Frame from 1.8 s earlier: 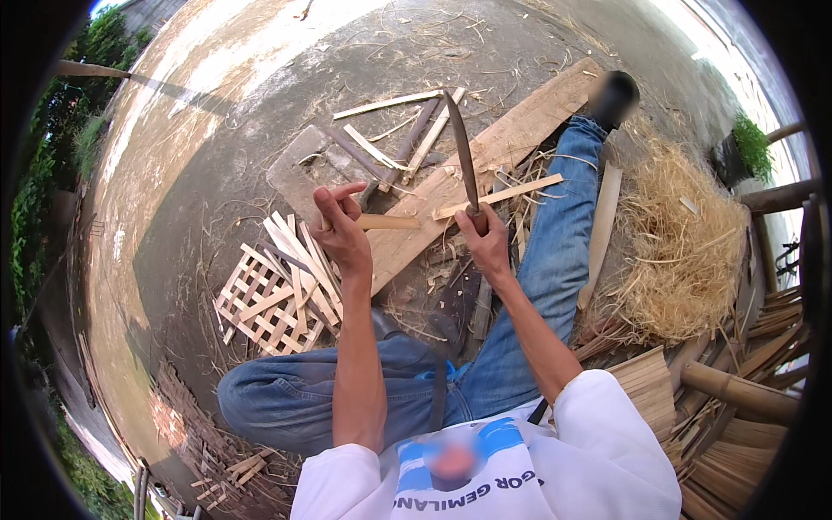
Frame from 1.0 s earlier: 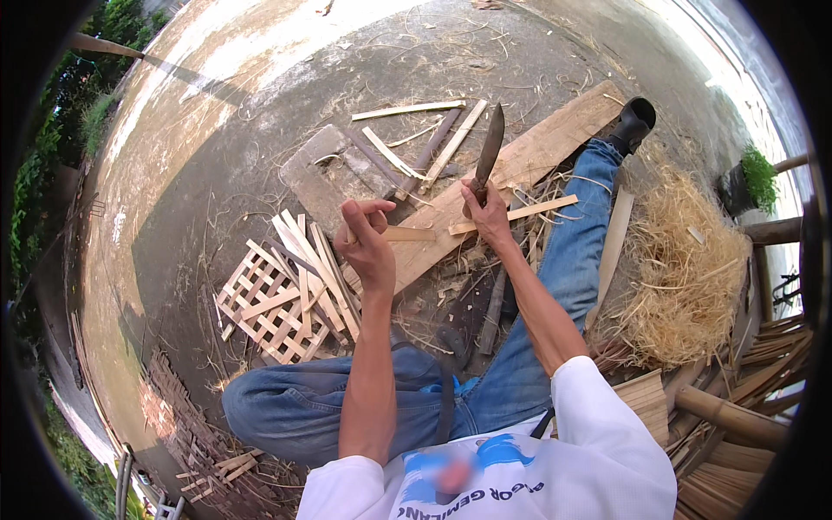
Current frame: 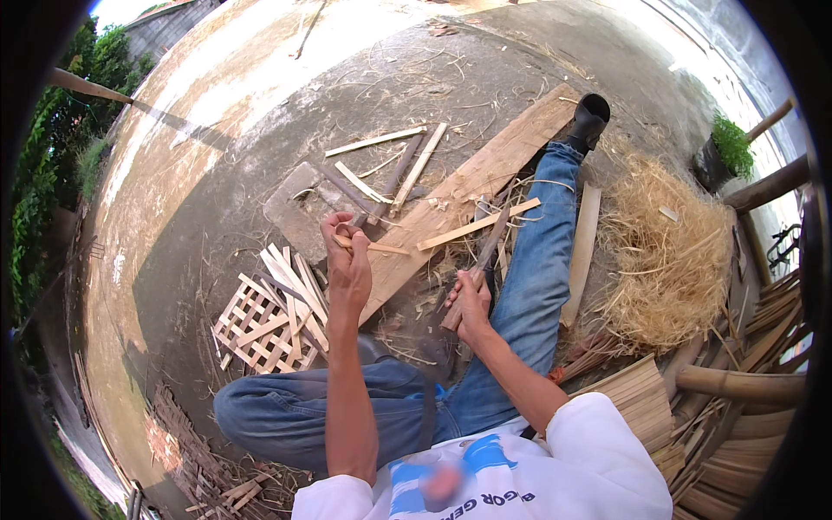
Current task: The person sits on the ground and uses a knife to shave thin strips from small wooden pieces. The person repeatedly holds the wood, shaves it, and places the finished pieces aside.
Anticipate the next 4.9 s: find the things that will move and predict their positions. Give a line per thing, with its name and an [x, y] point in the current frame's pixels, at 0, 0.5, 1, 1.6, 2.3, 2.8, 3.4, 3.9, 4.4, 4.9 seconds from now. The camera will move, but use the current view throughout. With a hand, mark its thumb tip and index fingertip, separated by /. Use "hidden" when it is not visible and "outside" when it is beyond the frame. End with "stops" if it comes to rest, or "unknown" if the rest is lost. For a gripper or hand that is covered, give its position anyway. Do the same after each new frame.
long knife with wooden handle: [484, 257] [491, 218] [456, 135] [409, 223] [406, 229] [407, 232] [407, 230] [406, 224] [416, 210] [402, 213]
wide flat bamboo strip: [373, 246] [375, 252] [387, 245] [402, 235] [406, 237] [407, 236] [407, 233] [410, 226] [415, 221] [400, 223]
thin pale bamboo strip: [480, 224] [484, 226] [447, 144] [442, 150] stops
left hand: [355, 231]/[350, 217] [364, 242]/[366, 228] [396, 221]/[390, 219] [408, 245]/[401, 224] [412, 245]/[406, 222] [414, 247]/[407, 224] [412, 244]/[405, 219] [417, 239]/[404, 219] [416, 241]/[403, 221] [359, 228]/[372, 243]
right hand: [459, 272]/[461, 277] [470, 223]/[475, 223] [439, 171]/[454, 154] [420, 264]/[410, 235] [429, 252]/[409, 255] [424, 256]/[411, 241] [422, 250]/[411, 230] [423, 242]/[410, 232] [432, 232]/[417, 222] [419, 240]/[412, 230]

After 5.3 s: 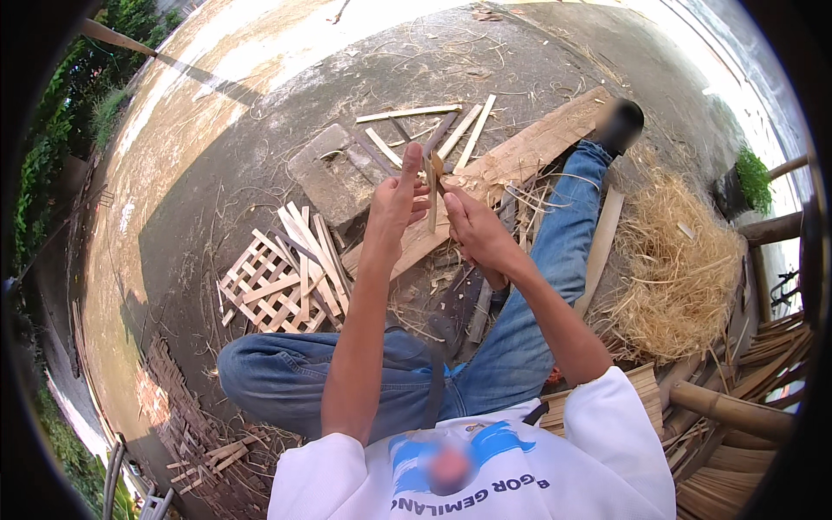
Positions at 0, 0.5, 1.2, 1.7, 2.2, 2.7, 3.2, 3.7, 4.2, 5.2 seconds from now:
long knife with wooden handle: [438, 183] [434, 167] [432, 172] [439, 179] [439, 184] [436, 211] [442, 219] [444, 225] [430, 232] [424, 237]
wide flat bamboo strip: [433, 186] [441, 184] [442, 187] [447, 177] [444, 173] [442, 174] [452, 169] [459, 158] [433, 188] [413, 211]
left hand: [416, 152]/[417, 187] [431, 151]/[412, 165] [434, 167]/[420, 168] [470, 163]/[447, 155] [462, 147]/[445, 142] [459, 152]/[448, 148] [469, 159]/[460, 151] [475, 153]/[467, 148] [441, 185]/[435, 169] [438, 194]/[434, 180]
right hand: [449, 197]/[442, 190] [452, 191]/[446, 181] [454, 190]/[470, 223] [455, 194]/[467, 231] [448, 190]/[461, 213] [446, 243]/[463, 238] [446, 243]/[461, 246] [452, 249]/[466, 243] [438, 260]/[452, 264] [431, 258]/[442, 265]

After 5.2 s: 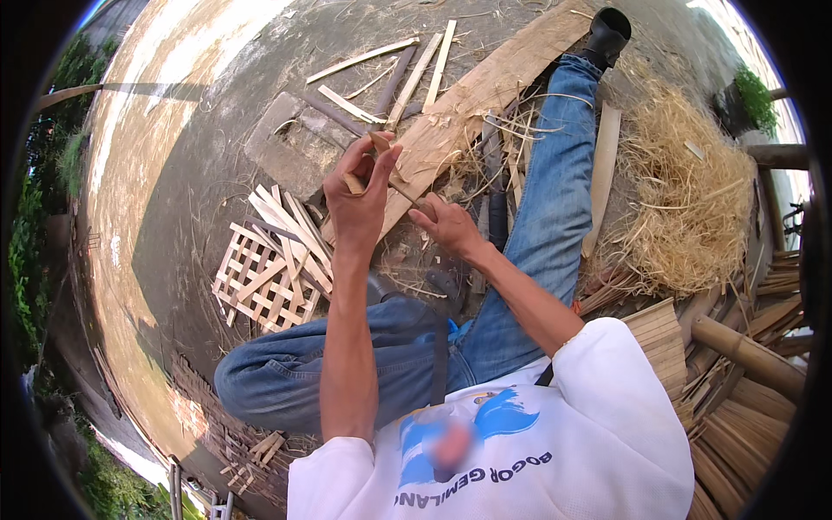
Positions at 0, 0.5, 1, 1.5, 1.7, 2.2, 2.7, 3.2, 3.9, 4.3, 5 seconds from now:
long knife with wooden handle: [400, 191] [413, 174] [456, 158] [353, 197] [373, 197] [391, 201] [411, 202] [410, 197] [412, 203] [440, 151] [403, 196]
wide flat bamboo strip: [370, 175] [356, 169] [342, 165] [339, 175] [334, 173] [329, 176] [334, 181] [336, 177] [348, 172] [343, 149] [388, 206]
left hand: [396, 149]/[388, 133] [365, 122]/[360, 108] [298, 150]/[301, 137] [298, 168]/[295, 153] [294, 175]/[285, 159] [287, 175]/[281, 160] [290, 176]/[286, 160] [289, 173]/[287, 158] [369, 169]/[358, 154] [357, 153]/[369, 149] [407, 231]/[416, 220]
right hand: [412, 214]/[427, 217] [438, 214]/[458, 213] [454, 171]/[455, 193] [376, 238]/[389, 238] [382, 232]/[395, 240] [404, 234]/[419, 238] [420, 227]/[435, 237] [422, 232]/[436, 240] [422, 235]/[433, 249] [442, 191]/[451, 193] [442, 182]/[450, 179]

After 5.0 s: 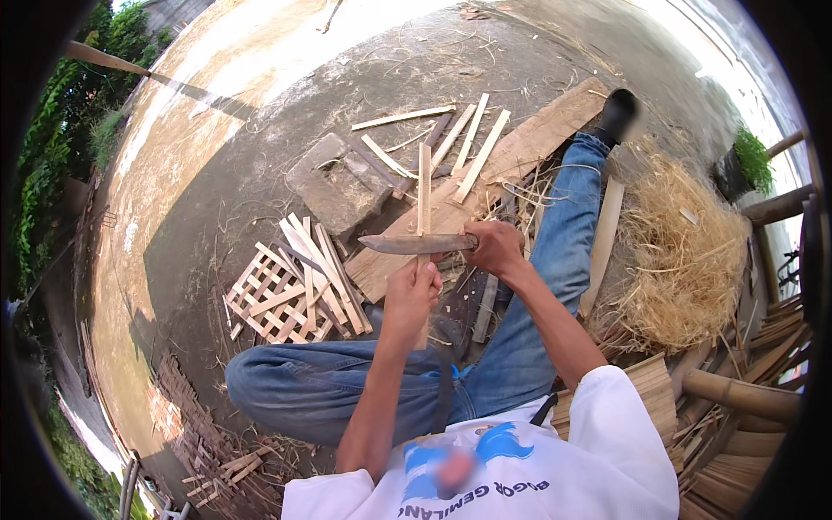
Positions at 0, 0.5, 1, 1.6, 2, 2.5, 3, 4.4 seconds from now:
long knife with wooden handle: [432, 243] [430, 259] [430, 264] [434, 251] [476, 223] [457, 207] [419, 257] [397, 247]
wide flat bamboo strip: [424, 244] [436, 257] [428, 278] [430, 289] [390, 238] [363, 219] [364, 225] [359, 226]
left hand: [437, 268]/[445, 261] [444, 296]/[449, 286] [435, 305]/[446, 295] [441, 318]/[452, 307] [416, 266]/[416, 250] [303, 195]/[311, 184] [328, 217]/[324, 206] [312, 228]/[311, 217]
right hand: [468, 236]/[475, 234] [463, 258]/[469, 255] [469, 264]/[473, 260] [479, 252]/[481, 251] [467, 247]/[469, 261] [452, 242]/[462, 246] [419, 290]/[424, 297] [403, 288]/[412, 296]

